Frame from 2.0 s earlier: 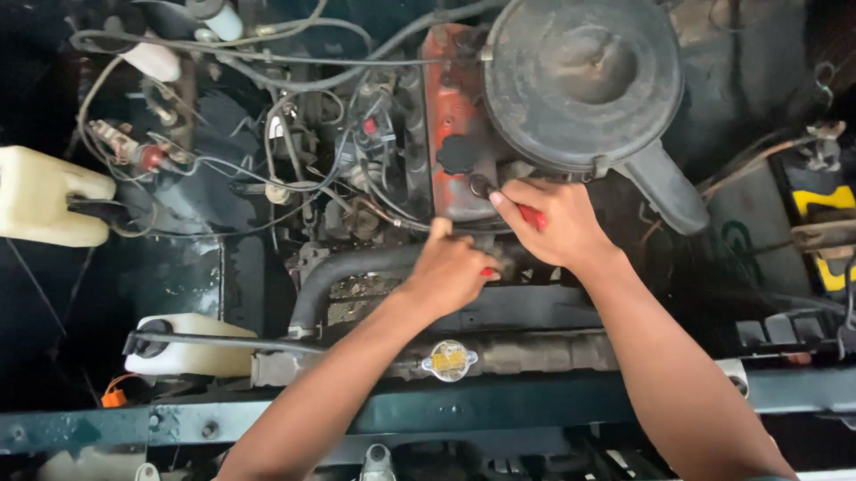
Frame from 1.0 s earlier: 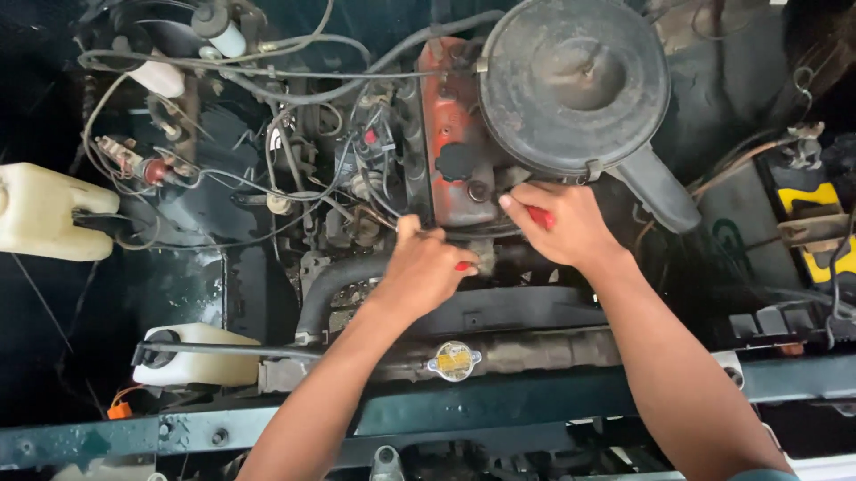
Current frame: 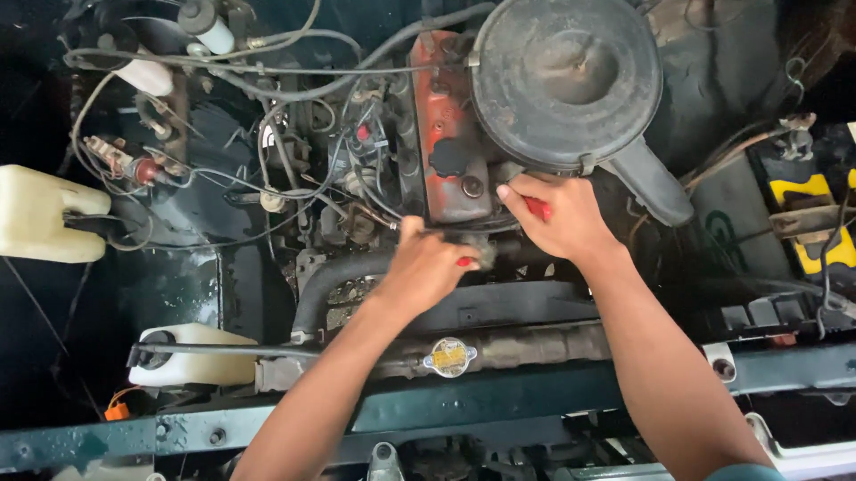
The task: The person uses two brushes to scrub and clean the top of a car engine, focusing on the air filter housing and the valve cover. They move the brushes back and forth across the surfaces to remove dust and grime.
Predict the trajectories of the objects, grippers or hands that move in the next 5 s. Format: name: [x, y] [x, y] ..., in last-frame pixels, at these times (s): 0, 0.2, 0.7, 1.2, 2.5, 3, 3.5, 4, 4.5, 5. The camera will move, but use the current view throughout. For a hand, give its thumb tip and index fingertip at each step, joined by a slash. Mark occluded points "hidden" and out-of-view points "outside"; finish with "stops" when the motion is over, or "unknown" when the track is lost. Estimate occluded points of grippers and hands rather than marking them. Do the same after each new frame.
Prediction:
wooden brush with red tip and pale bristles: [472, 259] [486, 259] [470, 249] [483, 253] [486, 259] [490, 256] [486, 257] [473, 242] [410, 174] [431, 188]
red-handled brush with dark bristles: [530, 203] [526, 206] [535, 204] [525, 208] [515, 220] [516, 221] [516, 216] [530, 209] [510, 224] [500, 228]
left hand: [473, 269]/[471, 268] [490, 268]/[486, 271] [470, 258]/[467, 259] [484, 260]/[480, 263] [490, 271]/[484, 269] [491, 268]/[487, 266] [490, 269]/[485, 268] [478, 253]/[476, 250] [421, 172]/[430, 163] [439, 182]/[435, 184]
right hand: [509, 191]/[514, 207] [507, 195]/[513, 210] [516, 193]/[522, 207] [505, 198]/[507, 206] [494, 210]/[503, 224] [495, 212]/[504, 222] [496, 204]/[507, 222] [506, 195]/[515, 209] [496, 213]/[496, 237] [479, 222]/[488, 245]

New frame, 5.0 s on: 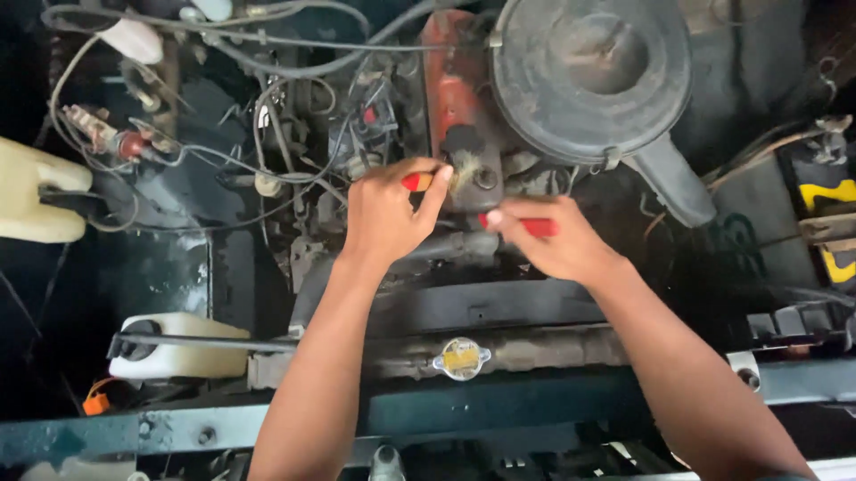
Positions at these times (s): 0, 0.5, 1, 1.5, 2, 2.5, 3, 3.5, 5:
wooden brush with red tip and pale bristles: [439, 178] [427, 192] [427, 193] [427, 190] [430, 192] [428, 191] [423, 174] [427, 187] [454, 188]
red-handled brush with dark bristles: [511, 223] [514, 227] [501, 249] [520, 218] [533, 214] [520, 234] [518, 224] [550, 183] [545, 186]
left hand: [448, 172]/[443, 173] [432, 174]/[426, 191] [433, 176]/[426, 176] [437, 175]/[424, 189] [441, 176]/[419, 208] [437, 177]/[417, 203] [434, 164]/[423, 177] [437, 190]/[415, 217] [455, 190]/[460, 194]
right hand: [489, 217]/[497, 241] [506, 228]/[498, 249] [484, 242]/[493, 268] [510, 215]/[502, 237] [519, 196]/[517, 231] [497, 234]/[503, 232] [499, 213]/[507, 237] [531, 163]/[532, 194] [530, 175]/[547, 210]

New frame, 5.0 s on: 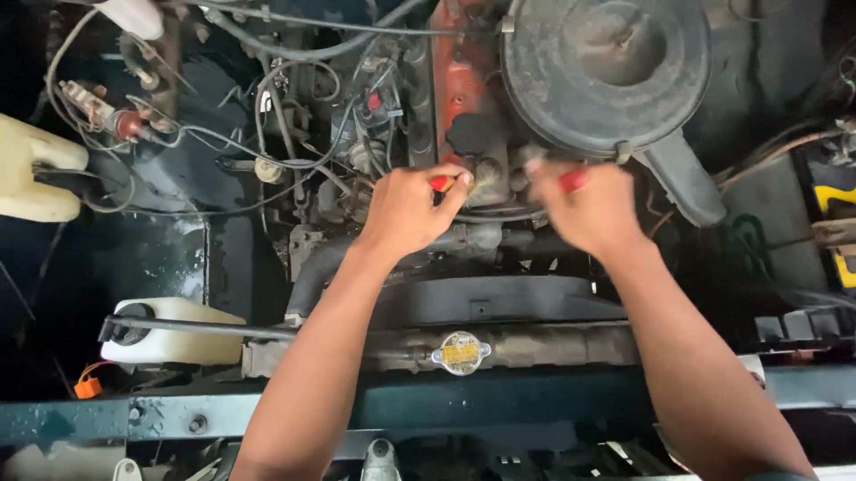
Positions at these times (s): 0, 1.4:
wooden brush with red tip and pale bristles: [457, 180] [489, 199]
red-handled brush with dark bristles: [551, 182] [623, 161]
left hand: [459, 183]/[464, 188] [491, 205]/[500, 194]
right hand: [536, 169]/[552, 206] [606, 122]/[592, 164]

